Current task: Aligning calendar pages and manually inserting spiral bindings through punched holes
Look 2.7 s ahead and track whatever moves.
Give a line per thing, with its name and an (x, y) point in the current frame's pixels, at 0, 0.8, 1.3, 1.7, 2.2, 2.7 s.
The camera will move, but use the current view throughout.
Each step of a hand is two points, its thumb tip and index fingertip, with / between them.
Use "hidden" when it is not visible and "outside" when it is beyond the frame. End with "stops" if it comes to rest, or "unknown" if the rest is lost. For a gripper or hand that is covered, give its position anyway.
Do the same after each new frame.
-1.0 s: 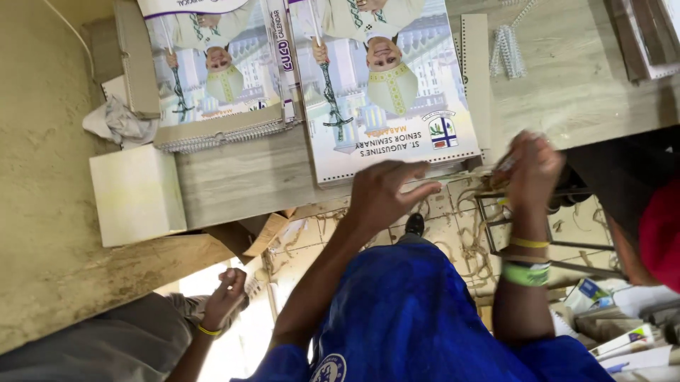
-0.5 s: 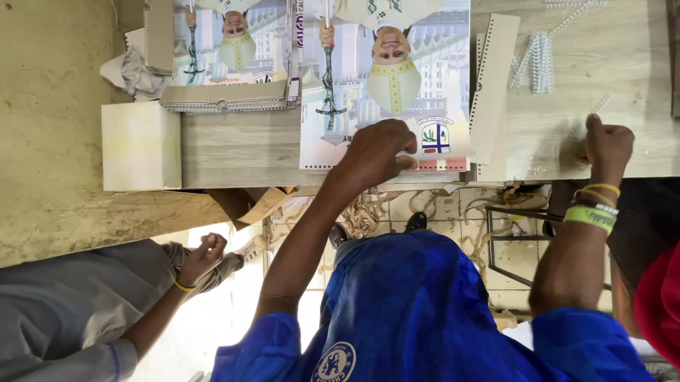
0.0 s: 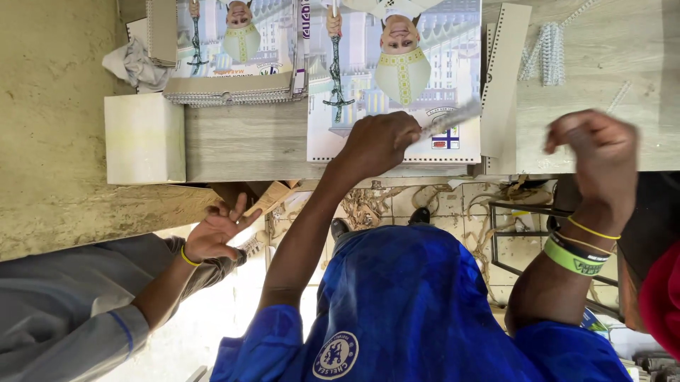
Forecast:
calendar with pope cover: (394, 62) (404, 53) (396, 29) (435, 41) (481, 44) (450, 56)
left hand: (415, 133)/(413, 140) (417, 155)/(431, 138) (245, 65)/(235, 61) (268, 56)/(323, 56) (379, 37)/(366, 17) (359, 12)/(333, 1)
right hand: (559, 124)/(556, 131) (492, 23)/(476, 35) outside (530, 14)/outside (576, 6)/(571, 41) (534, 32)/(527, 30)

